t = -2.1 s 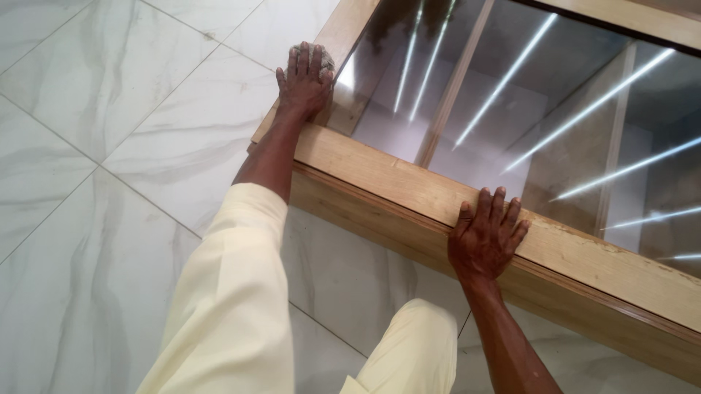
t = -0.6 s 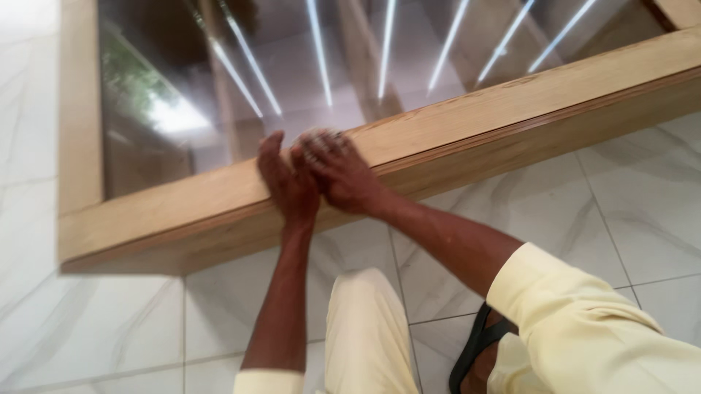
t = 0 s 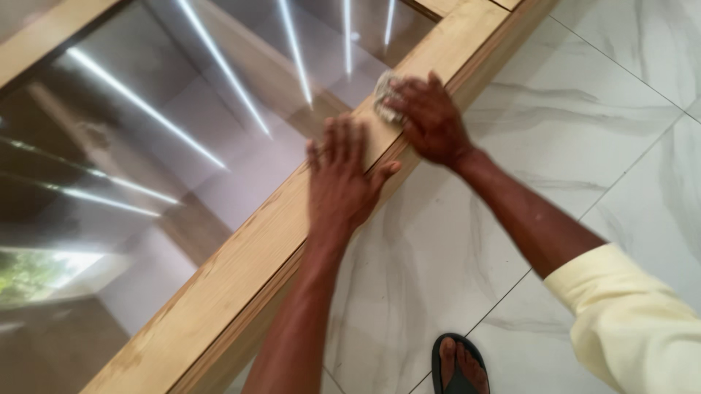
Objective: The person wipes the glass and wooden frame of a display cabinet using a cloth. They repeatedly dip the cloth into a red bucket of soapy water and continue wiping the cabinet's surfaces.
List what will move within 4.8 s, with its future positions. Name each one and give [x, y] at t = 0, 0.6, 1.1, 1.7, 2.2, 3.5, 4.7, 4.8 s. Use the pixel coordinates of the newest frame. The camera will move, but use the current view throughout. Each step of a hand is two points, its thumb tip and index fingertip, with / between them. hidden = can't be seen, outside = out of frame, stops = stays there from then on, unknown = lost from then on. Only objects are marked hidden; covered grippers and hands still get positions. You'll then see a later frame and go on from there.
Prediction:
grey-white cleaning cloth: [387, 96] [461, 59] [482, 84] [464, 101] [482, 82] [468, 92] [394, 189] [393, 196]
right hand: [405, 112]/[391, 98] [467, 82]/[458, 59] [478, 92]/[487, 77] [459, 117]/[457, 114] [483, 92]/[486, 73] [462, 107]/[460, 91] [400, 191]/[400, 173] [415, 174]/[406, 160]

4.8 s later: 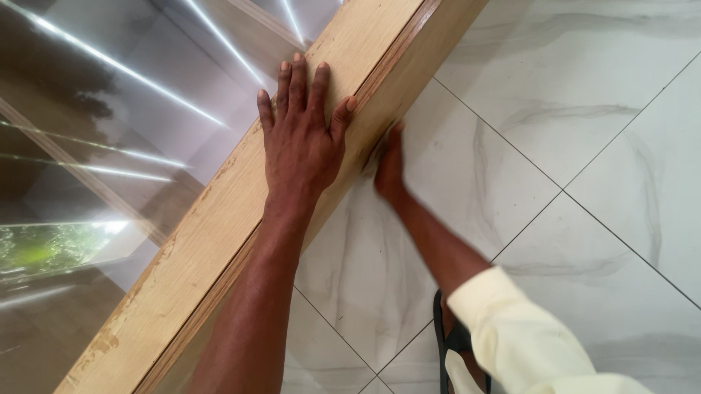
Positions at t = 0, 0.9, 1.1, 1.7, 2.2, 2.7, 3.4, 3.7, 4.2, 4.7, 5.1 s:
grey-white cleaning cloth: [378, 151] [413, 59] [365, 166] [352, 202] [325, 208] [266, 257] [243, 287] [272, 291] outside outside outside
left hand: [349, 104]/[323, 67] [347, 109]/[320, 72] [350, 107]/[324, 72] [216, 273]/[199, 241] [147, 305]/[115, 278] [141, 312]/[118, 287] [142, 311]/[117, 289] [140, 309]/[115, 287] outside outside outside
right hand: [399, 125]/[392, 107] [406, 80]/[418, 47] [373, 155]/[371, 139] [359, 179]/[353, 169] [313, 228]/[330, 193] [247, 307]/[280, 242] [234, 330]/[258, 275] [286, 271]/[279, 256] outside/[194, 389] outside outside

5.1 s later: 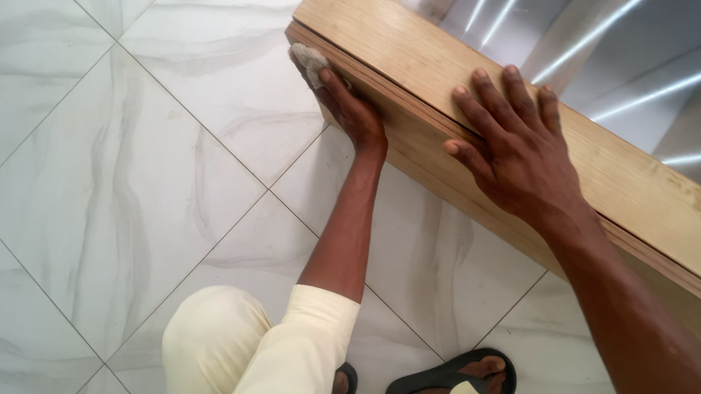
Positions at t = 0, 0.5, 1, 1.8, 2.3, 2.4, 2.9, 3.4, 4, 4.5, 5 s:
grey-white cleaning cloth: [310, 62] [305, 83] [331, 117] [353, 120] [396, 108] [458, 150] [347, 125] [400, 157] [530, 168] [316, 84] [508, 233]
left hand: [326, 84]/[304, 71] [304, 92]/[299, 84] [330, 118]/[327, 117] [366, 131]/[350, 118] [428, 136]/[392, 115] [496, 173]/[444, 145] [365, 136]/[359, 135] [394, 147]/[408, 135] [526, 191]/[499, 149] [326, 94]/[319, 81] [485, 212]/[498, 201]
right hand: [450, 147]/[458, 93] [446, 149]/[456, 92] [443, 148]/[457, 90] [443, 153]/[458, 92] [464, 134]/[468, 90] [475, 128]/[470, 95] [485, 124]/[480, 109] [549, 151]/[530, 138] outside outside outside

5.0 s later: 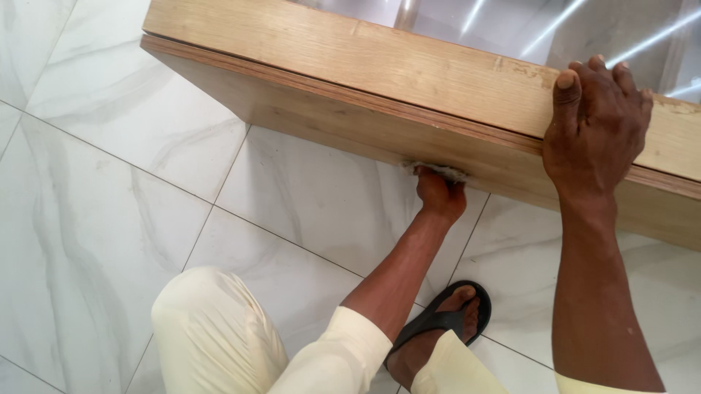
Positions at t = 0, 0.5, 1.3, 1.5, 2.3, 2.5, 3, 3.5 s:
grey-white cleaning cloth: [440, 172] [512, 151] outside outside [619, 206] [613, 228] [439, 180] [435, 159]
left hand: [412, 160]/[424, 146] [494, 167]/[470, 133] [463, 127]/[496, 114] [445, 36]/[454, 5] [459, 59]/[443, 22] [463, 57]/[450, 27] [454, 56]/[440, 26] [450, 49]/[436, 28]
right hand: [567, 80]/[565, 74] [610, 89]/[586, 73] outside outside [609, 212]/[625, 210] [580, 212]/[591, 212] [450, 179]/[450, 175] [429, 169]/[442, 167]

